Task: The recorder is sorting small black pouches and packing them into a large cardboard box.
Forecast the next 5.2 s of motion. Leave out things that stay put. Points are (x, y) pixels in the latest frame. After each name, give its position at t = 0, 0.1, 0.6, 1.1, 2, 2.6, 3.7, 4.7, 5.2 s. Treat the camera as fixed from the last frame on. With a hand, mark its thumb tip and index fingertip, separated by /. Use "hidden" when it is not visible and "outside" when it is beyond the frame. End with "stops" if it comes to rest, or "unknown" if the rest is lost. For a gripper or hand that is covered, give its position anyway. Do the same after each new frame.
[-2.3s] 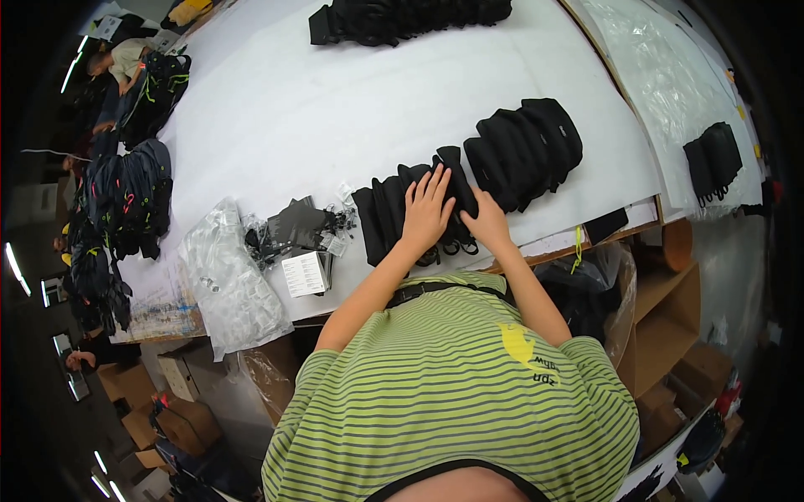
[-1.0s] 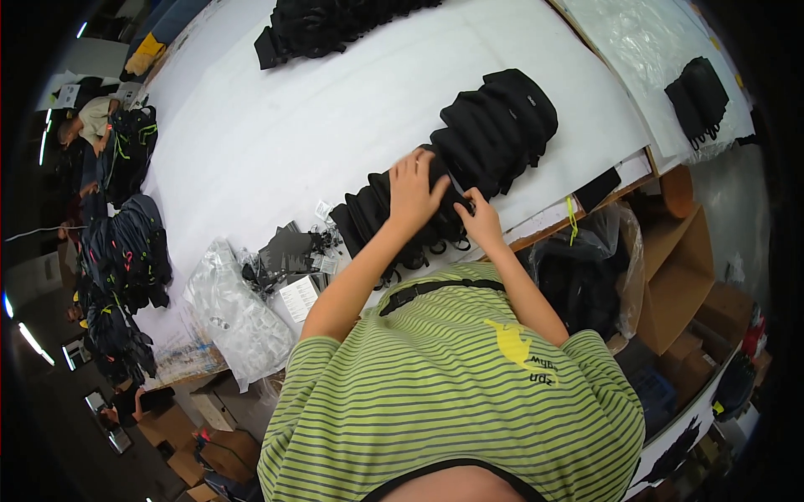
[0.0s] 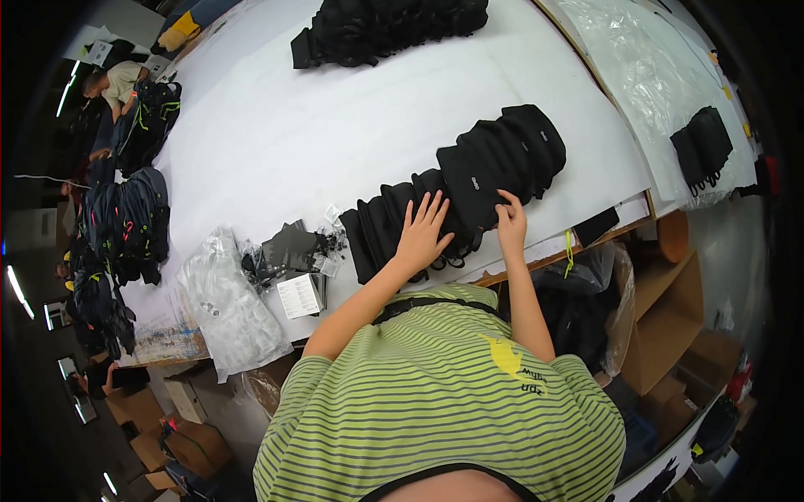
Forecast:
row of black pouches: (397, 228) (397, 228) (397, 228) (397, 228) (397, 228) (397, 228) (397, 228) (436, 213) (442, 373)
left hand: (451, 235)/(446, 199) (448, 236)/(444, 200) (462, 221)/(465, 200) (473, 237)/(479, 214) (474, 189)/(477, 164) (469, 174)/(456, 148) (445, 216)/(426, 185) (416, 238)/(390, 231) (364, 402)/(343, 388)
right hand: (498, 204)/(495, 193) (485, 205)/(478, 195) (476, 209)/(479, 198) (467, 218)/(466, 207) (480, 214)/(487, 198) (484, 212)/(490, 211) (493, 185)/(493, 175) (478, 225)/(490, 209) (508, 295)/(517, 239)

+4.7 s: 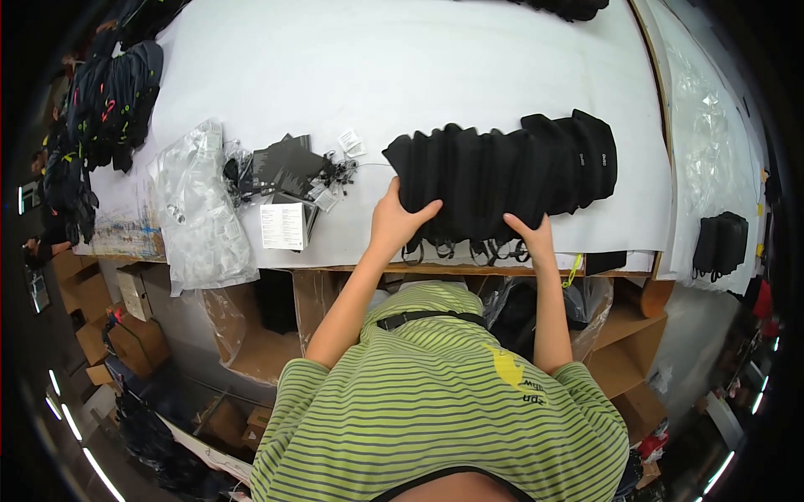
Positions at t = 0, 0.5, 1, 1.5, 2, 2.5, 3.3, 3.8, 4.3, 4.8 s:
row of black pouches: (465, 182) (388, 393) (235, 399) (274, 382) (270, 392) (265, 329) (314, 321) (313, 321) (308, 321) (314, 318)
left hand: (439, 205)/(410, 182) (339, 380)/(321, 364) (250, 391)/(239, 379) (283, 400)/(282, 386) (254, 412)/(247, 406) (291, 364)/(284, 357) (316, 333)/(312, 342) (312, 307)/(299, 305) (293, 302)/(290, 298) (299, 307)/(293, 304)
right hand: (505, 216)/(520, 201) (520, 312)/(551, 261) (292, 319)/(276, 282) (308, 299)/(297, 272) (341, 313)/(326, 282) (287, 312)/(279, 295) (323, 309)/(316, 291) stops

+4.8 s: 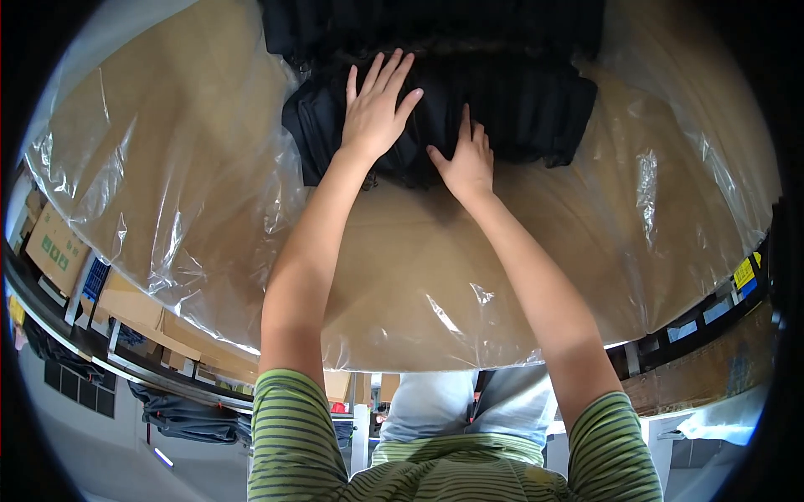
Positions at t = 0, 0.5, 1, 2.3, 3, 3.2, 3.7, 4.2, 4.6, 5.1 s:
bundle of black pouches: (701, 387) (701, 387) (701, 387) (698, 377) (697, 399) (672, 417) (622, 404) stops
black zip pouch: hidden hidden hidden hidden hidden hidden (648, 418) (640, 400) (620, 402) (643, 392)
black zip pouch with logo: hidden hidden hidden hidden hidden hidden hidden (637, 414) (633, 411) (627, 397)
left hand: (420, 92)/(413, 59) (396, 141)/(389, 129) (556, 439)/(557, 427) (727, 375)/(733, 353) (700, 413)/(718, 398) (673, 433)/(694, 420) (634, 416)/(652, 399) (638, 399)/(645, 382) (635, 398)/(647, 377) (638, 396)/(644, 374)
right hand: (433, 151)/(468, 106) (462, 170)/(503, 125) (610, 398)/(616, 385) (676, 389)/(669, 392) (683, 407)/(678, 400) (651, 426)/(647, 418) (601, 419)/(602, 423) (623, 408)/(625, 411) (617, 410)/(625, 402) (613, 397)/(622, 387)

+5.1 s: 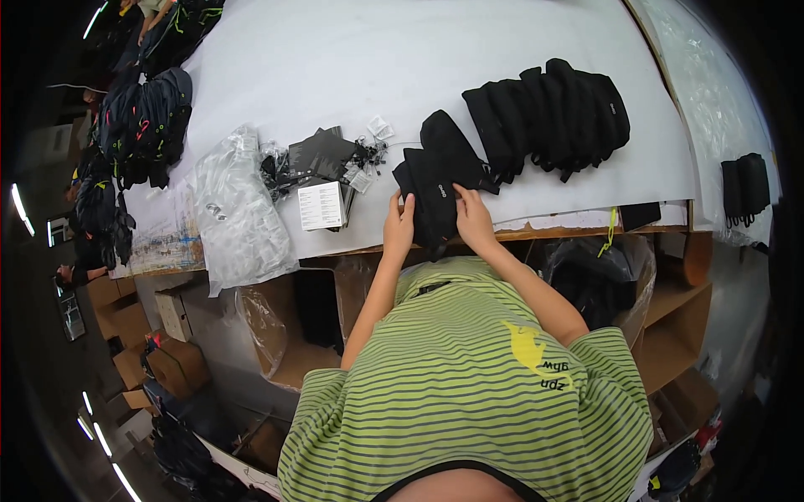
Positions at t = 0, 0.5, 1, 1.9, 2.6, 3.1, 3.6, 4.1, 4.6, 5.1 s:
black zip pouch: (455, 148) (455, 148) (445, 145) (447, 182) stops
black zip pouch: (485, 131) (485, 131) (485, 131) (485, 131) (462, 184) stops
black zip pouch with logo: hidden hidden hidden (504, 124) (504, 124) (503, 122) (484, 171) (489, 175) stops
black zip pouch with logo: hidden hidden hidden hidden hidden (521, 117) (521, 117) (518, 115) (509, 116) (499, 142)
left hand: (411, 196)/(404, 192) (405, 193)/(405, 190) (432, 192)/(392, 183) (449, 193)/(394, 178) (446, 193)/(385, 177) (465, 189)/(398, 164) (464, 192)/(438, 158) (483, 196)/(486, 168) stops
right hand: (453, 202)/(454, 184) (427, 236)/(430, 192) (444, 212)/(444, 175) (465, 197)/(470, 185) (473, 194)/(478, 172) (504, 155)/(510, 124) (483, 194)/(490, 157) (499, 162)/(505, 127) (506, 157)/(508, 125) (503, 180)/(510, 151)

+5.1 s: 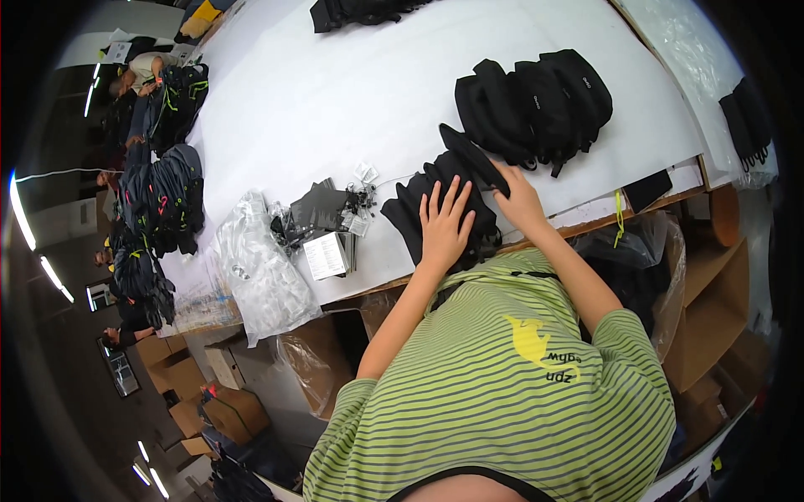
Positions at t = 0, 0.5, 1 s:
black zip pouch with logo: (475, 158) (484, 186) (484, 186)
black zip pouch: (476, 115) (476, 115) (492, 106)
left hand: (472, 213)/(468, 185) (483, 195)/(475, 167) (482, 193)/(471, 163)
right hand: (493, 194)/(493, 162) (495, 162)/(485, 148) (508, 131)/(508, 116)

